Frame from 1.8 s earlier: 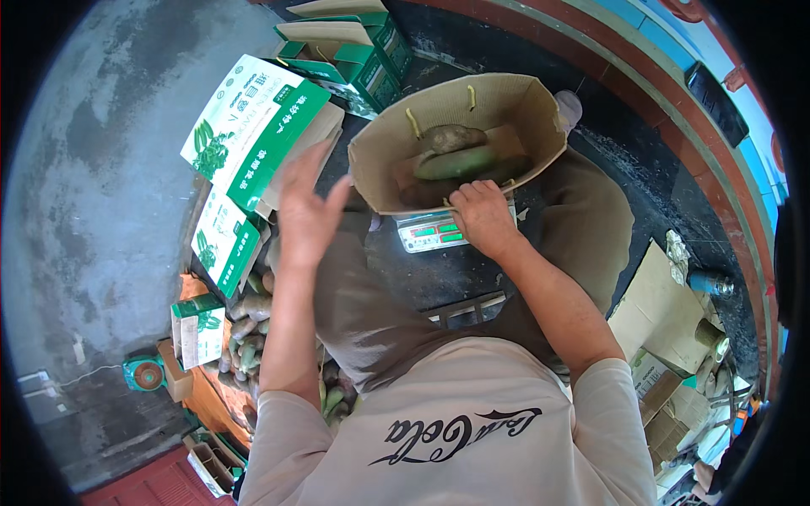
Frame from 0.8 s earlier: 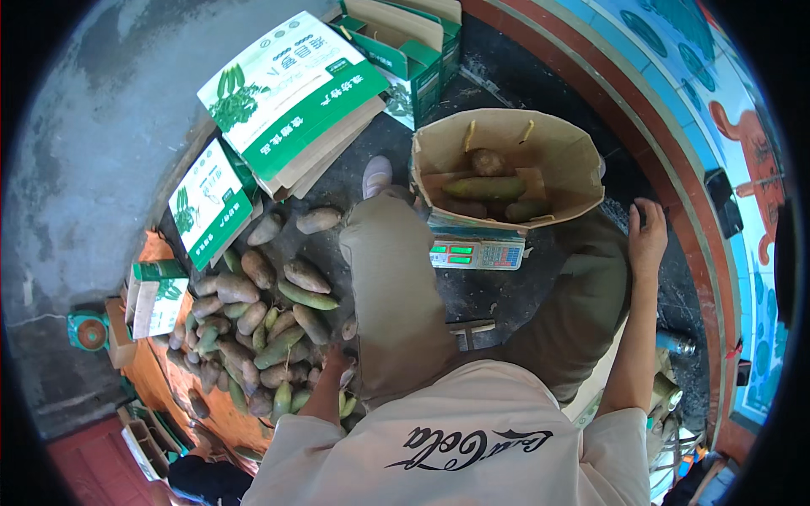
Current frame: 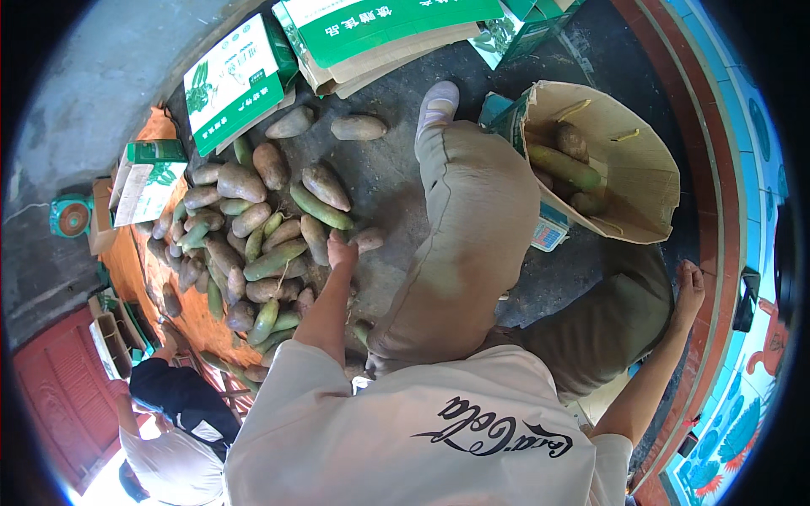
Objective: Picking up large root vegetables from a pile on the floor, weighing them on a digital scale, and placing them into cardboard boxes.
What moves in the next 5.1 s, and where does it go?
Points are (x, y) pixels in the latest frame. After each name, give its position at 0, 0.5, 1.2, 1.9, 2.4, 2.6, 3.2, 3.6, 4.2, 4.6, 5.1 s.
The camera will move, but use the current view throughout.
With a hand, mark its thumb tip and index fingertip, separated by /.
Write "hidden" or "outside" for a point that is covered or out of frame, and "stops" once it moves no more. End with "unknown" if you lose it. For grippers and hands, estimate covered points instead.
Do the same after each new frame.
long green radish: (320, 207) (313, 206) (297, 190) (588, 150) (597, 193) stops
left hand: (357, 244)/(341, 226) (337, 214)/(341, 220) (296, 203)/(308, 208) (590, 179)/(567, 156) (433, 110)/(429, 83) (330, 168)/(325, 155) (333, 271)/(324, 267) (356, 301)/(349, 279) (351, 298)/(351, 284) (350, 303)/(349, 284) (359, 258)/(354, 236)
right hand: (689, 265)/(685, 262) (686, 264)/(682, 262) (677, 250)/(675, 246) (664, 246)/(670, 241) (665, 247)/(670, 242) (667, 245)/(671, 241) (672, 247)/(675, 242) (673, 249)/(675, 244) (671, 253)/(674, 251) stops

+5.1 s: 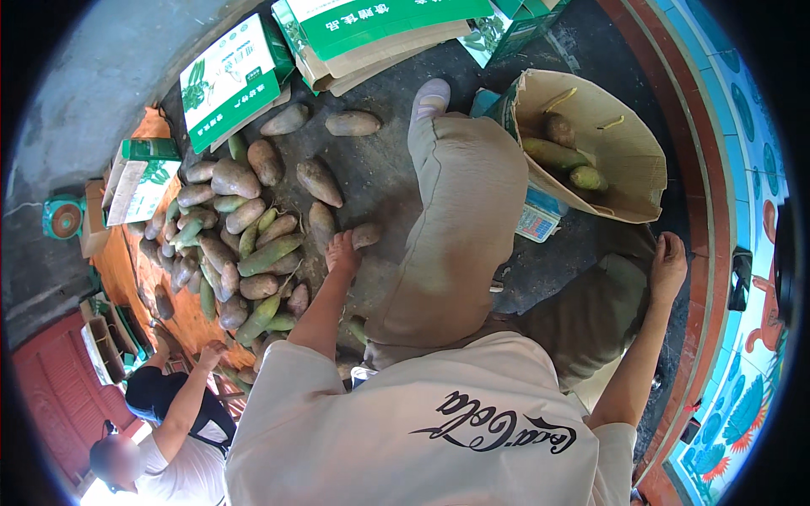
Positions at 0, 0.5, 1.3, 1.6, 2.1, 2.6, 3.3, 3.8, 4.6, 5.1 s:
small brown radish: (362, 237) (372, 235) (340, 154) (421, 57) (512, 122) stops
long brown radish: (321, 226) (321, 226) (321, 226) (321, 226) (321, 226) (321, 226) (320, 226) (326, 225) (334, 226) (396, 66)
left hand: (356, 253)/(350, 232) (368, 248)/(373, 228) (360, 180)/(334, 151) (457, 89)/(436, 29) (473, 91)/(474, 54) (329, 221)/(322, 213) (330, 242)/(305, 230) (341, 234)/(311, 224) (343, 223)/(335, 224) (422, 98)/(396, 48)

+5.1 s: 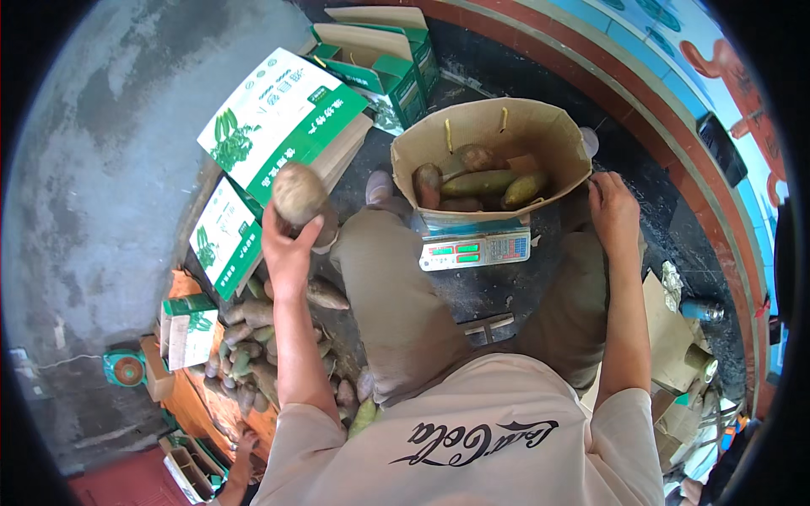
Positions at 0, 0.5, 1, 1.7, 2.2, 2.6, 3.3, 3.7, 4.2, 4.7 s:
long brown radish: (302, 202) (475, 199) stops
yellow-green radish: (398, 402) (398, 402) (398, 402) (398, 402) (398, 402) (398, 402) (360, 377) (281, 262) (443, 155) (482, 165)
left hand: (321, 219)/(293, 193) (401, 168)/(388, 124) (335, 310)/(325, 302) (395, 406)/(382, 389) (389, 404)/(373, 387) (386, 403)/(376, 385) (353, 369)/(339, 360) (261, 282)/(247, 281) (419, 141)/(399, 136) (337, 192)/(335, 176)

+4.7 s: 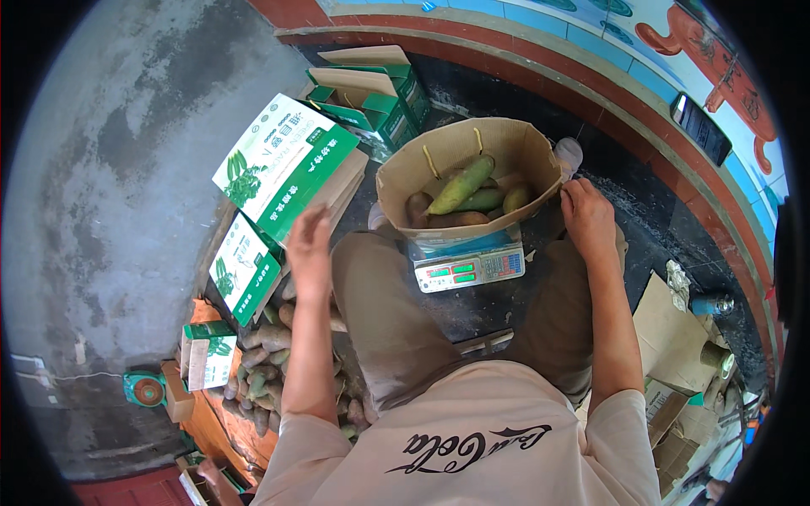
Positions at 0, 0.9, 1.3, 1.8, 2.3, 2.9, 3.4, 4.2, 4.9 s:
dark green radish: hidden hidden hidden hidden (440, 433) (441, 433) (429, 427) (292, 301) (496, 197)
left hand: (328, 222)/(327, 210) (392, 418)/(382, 410) (432, 415)/(425, 404) (432, 415)/(430, 407) (435, 440)/(423, 425) (441, 432)/(430, 425) (437, 434)/(427, 421) (290, 326)/(274, 323) (404, 207)/(394, 188)

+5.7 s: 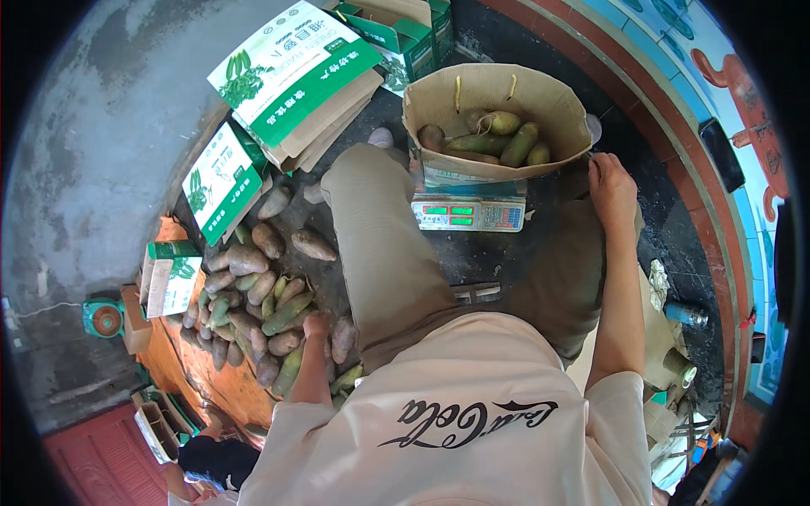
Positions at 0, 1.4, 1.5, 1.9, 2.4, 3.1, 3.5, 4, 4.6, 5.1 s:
open cardboard box with yellow handles: (496, 121) (496, 121) (496, 121) (496, 116) (497, 126) (652, 231) (630, 378) (689, 346) stops
left hand: (330, 314)/(325, 313) (307, 258)/(302, 249) (296, 233)/(290, 221) (423, 173)/(427, 148) (428, 171)/(431, 168) (579, 196)/(579, 194) (594, 356)/(591, 353) (590, 191)/(594, 182) (319, 114)/(312, 106) (308, 144)/(291, 115)
right hand: (596, 164)/(599, 162) (635, 133)/(633, 131) (638, 132)/(636, 130) (563, 112)/(564, 104) (524, 86)/(523, 81) (654, 254)/(657, 258) (644, 404)/(643, 411) (642, 395)/(644, 390) (654, 160)/(650, 149) (538, 131)/(535, 125)

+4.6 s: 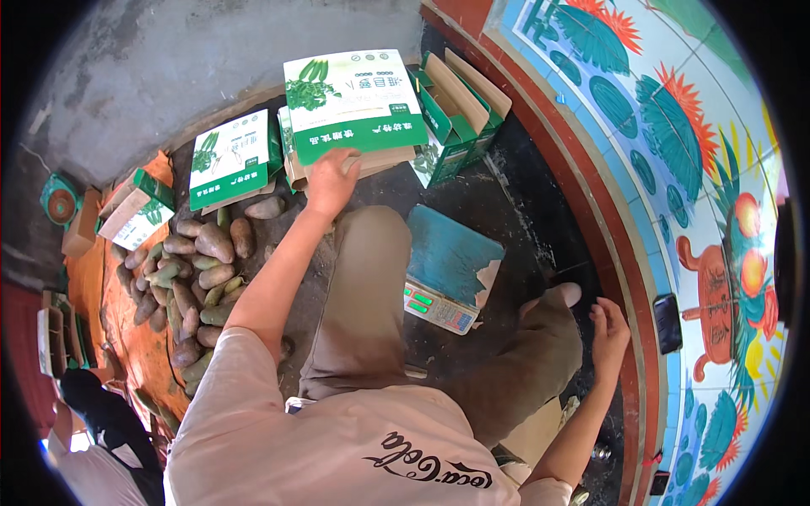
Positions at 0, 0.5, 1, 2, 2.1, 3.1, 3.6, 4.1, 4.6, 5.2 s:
green and white cardboard box: (354, 105) (358, 108) (362, 92) (485, 246) (485, 247) (486, 236) (486, 237) (482, 236) (486, 235) (492, 238)
left hand: (359, 164)/(358, 153) (326, 178)/(327, 144) (308, 138)/(314, 129) (447, 184)/(449, 180) (448, 185)/(449, 180) (445, 177)/(441, 171) (378, 157)/(376, 144) (294, 310)/(292, 308) (284, 369)/(281, 361) (225, 332)/(218, 315)
right hand: (603, 311)/(603, 302) (518, 259)/(518, 253) (518, 270)/(520, 262) (562, 255)/(550, 255) (562, 255)/(551, 256) (523, 281)/(528, 275) (522, 281)/(528, 274) (527, 279)/(533, 269) (537, 276)/(541, 265) (536, 274)/(544, 261)

